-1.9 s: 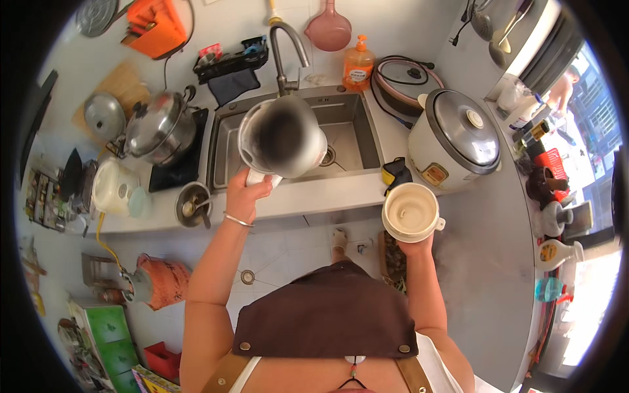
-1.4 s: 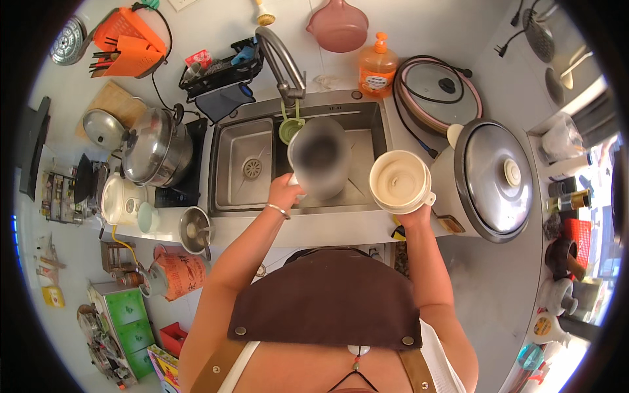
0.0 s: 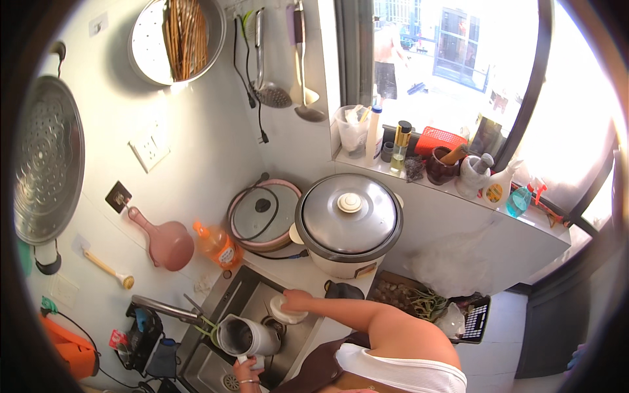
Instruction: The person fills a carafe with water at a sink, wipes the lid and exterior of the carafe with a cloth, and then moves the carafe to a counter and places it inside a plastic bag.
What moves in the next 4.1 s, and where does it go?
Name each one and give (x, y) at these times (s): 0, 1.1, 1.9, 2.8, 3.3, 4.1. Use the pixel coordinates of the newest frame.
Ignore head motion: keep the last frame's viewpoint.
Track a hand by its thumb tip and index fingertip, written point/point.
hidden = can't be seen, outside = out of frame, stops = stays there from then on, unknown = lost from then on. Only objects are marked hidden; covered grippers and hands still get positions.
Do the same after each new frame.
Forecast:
white carafe with steel interior: (248, 337) (235, 334) (252, 328) (244, 336) (255, 324) (255, 328)
round cream carafe lid: (287, 309) (267, 324) (291, 316) (275, 313) (264, 291) (222, 313)
left hand: (253, 361)/(249, 355) (248, 354)/(248, 349) (266, 353)/(265, 349) (262, 357)/(260, 353) (270, 348)/(268, 343) (274, 351)/(271, 348)
right hand: (283, 307)/(287, 297) (194, 298)/(193, 300) (294, 305)/(290, 303) (290, 308)/(279, 296) (288, 276)/(277, 271) (259, 296)/(234, 288)

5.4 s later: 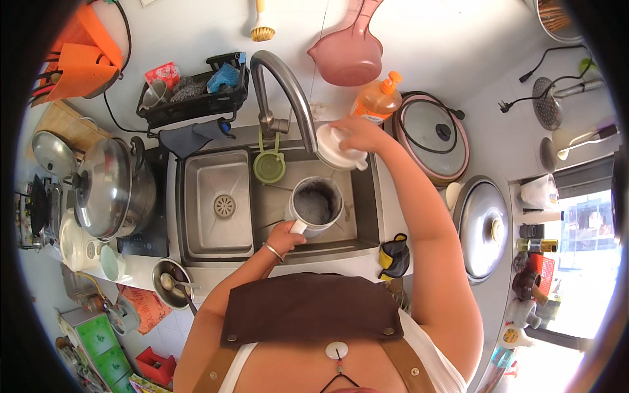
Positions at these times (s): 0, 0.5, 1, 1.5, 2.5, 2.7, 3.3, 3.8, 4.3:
white carafe with steel interior: (313, 205) (304, 215) (305, 221) (312, 217) (318, 225) (309, 223) (321, 221) (310, 220) (309, 215)
round cream carafe lid: (339, 146) (316, 206) (313, 205) (315, 211) (340, 209) (332, 210) (327, 192) stops
left hand: (303, 239)/(305, 231) (310, 245)/(310, 239) (310, 245)/(310, 240) (295, 231)/(295, 240) (314, 215)/(308, 218) (300, 224)/(300, 218) (296, 197)/(293, 210) (307, 202)/(297, 218) (306, 201)/(296, 217)
right hand: (344, 146)/(333, 126) (316, 212)/(329, 189) (306, 209)/(327, 195) (356, 199)/(355, 194) (333, 214)/(345, 194) (326, 213)/(339, 191) (315, 198)/(328, 175) (314, 192)/(322, 169) (316, 192)/(323, 164)

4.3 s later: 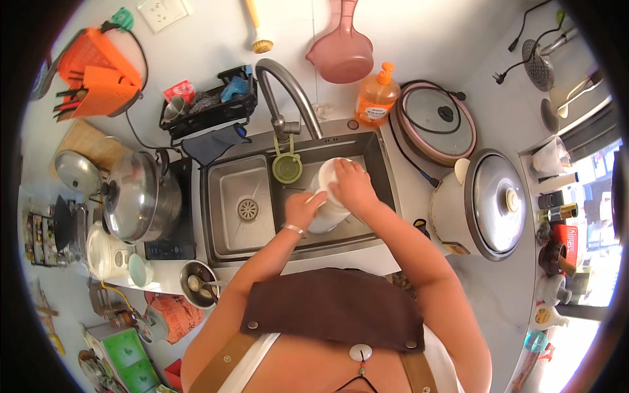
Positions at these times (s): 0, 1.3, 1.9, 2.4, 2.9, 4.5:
round cream carafe lid: (339, 181) (334, 186) (338, 185) (335, 185) (336, 189) (408, 177)
left hand: (323, 193)/(315, 210) (304, 190)/(312, 212) (315, 192)/(318, 212) (308, 194)/(313, 215) (305, 193)/(314, 215) (311, 205)/(307, 216)
right hand: (332, 184)/(336, 157) (330, 197)/(334, 173) (334, 189)/(338, 169) (329, 193)/(334, 169) (333, 195)/(340, 171) (428, 171)/(416, 159)

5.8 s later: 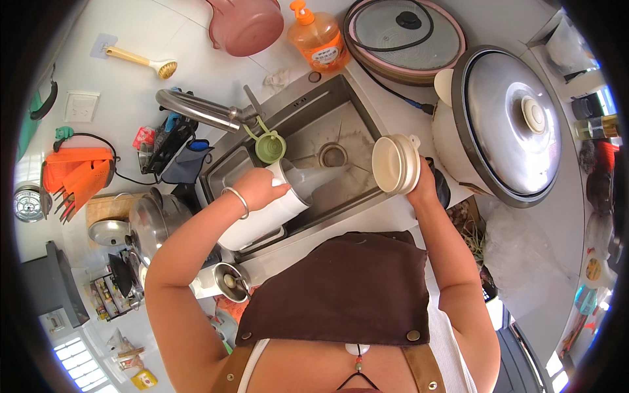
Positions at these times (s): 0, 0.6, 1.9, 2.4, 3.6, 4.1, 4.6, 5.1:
white carafe with steel interior: (265, 211) (228, 190) (287, 161) (311, 172) (302, 159) (301, 155) (301, 164) (309, 161)
round cream carafe lid: (396, 163) (370, 151) (292, 87) (324, 91) (324, 119) (333, 115) (313, 124) (326, 111)
left hand: (288, 188)/(265, 192) (287, 201)/(269, 200) (270, 188)/(275, 190) (282, 186)/(282, 188) (296, 179)/(300, 182) (298, 173)/(299, 179) (297, 183)/(299, 185) (303, 181)/(305, 182)
right hand: (414, 154)/(402, 147) (382, 134)/(372, 130) (285, 96)/(263, 86) (316, 101)/(313, 80) (335, 98)/(325, 100) (344, 94)/(333, 94) (320, 104)/(315, 107) (332, 90)/(326, 92)

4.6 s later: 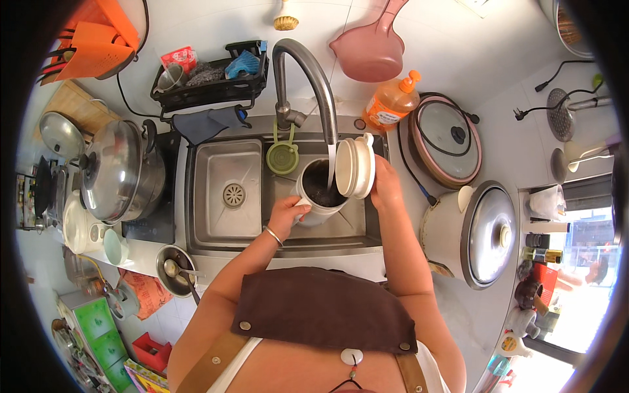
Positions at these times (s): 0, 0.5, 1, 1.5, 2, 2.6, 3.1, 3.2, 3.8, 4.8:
white carafe with steel interior: (320, 192) (328, 193) (328, 191) (328, 193) (334, 210) (336, 224) (334, 219) (337, 214) (332, 202) (329, 210)
round cream carafe lid: (356, 167) (373, 163) (348, 137) (344, 128) (346, 187) (347, 192) (344, 186) (347, 179) (340, 165) (337, 179)
left hand: (308, 207)/(308, 209) (314, 208)/(314, 209) (311, 208)/(311, 209) (312, 208)/(312, 210) (323, 210)/(322, 213) (316, 197)/(310, 209) (310, 185)/(300, 198) (307, 176)/(301, 189) (312, 178)/(307, 192) (305, 187)/(307, 204)
right hand: (374, 156)/(363, 154) (391, 153)/(381, 148) (331, 126)/(327, 115) (332, 117)/(330, 99) (353, 196)/(346, 172) (344, 204)/(353, 181) (335, 203)/(352, 173) (332, 194)/(346, 163) (336, 171)/(342, 146) (334, 184)/(338, 162)

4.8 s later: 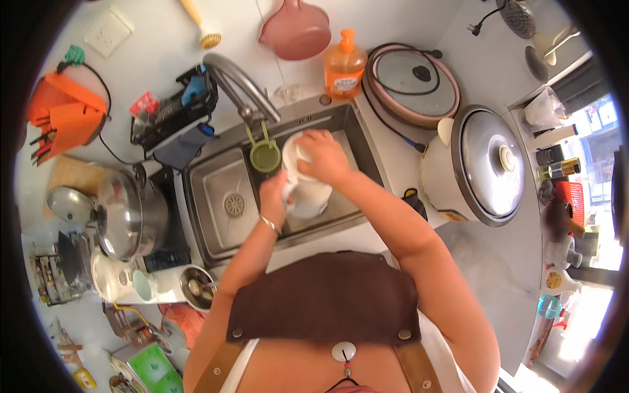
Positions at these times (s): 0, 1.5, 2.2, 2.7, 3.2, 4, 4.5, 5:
white carafe with steel interior: (308, 189) (310, 182) (272, 188) (242, 186) (258, 198) (261, 226) (247, 233) (173, 251)
round cream carafe lid: (305, 157) (356, 157) (335, 172) (337, 168) (345, 171) (328, 156) (347, 159) (266, 220)
left hand: (279, 175)/(288, 191) (292, 180)/(285, 193) (314, 189)/(292, 186) (300, 203)/(284, 203) (236, 210)/(226, 211) (227, 262)/(235, 259) (213, 272)/(223, 255) (166, 311)/(158, 292)
right hand: (302, 163)/(298, 141) (373, 146)/(363, 145) (333, 167)/(344, 158) (336, 165)/(347, 153) (351, 159)/(352, 154) (342, 137)/(329, 119) (361, 142)/(347, 140) (259, 225)/(250, 204)

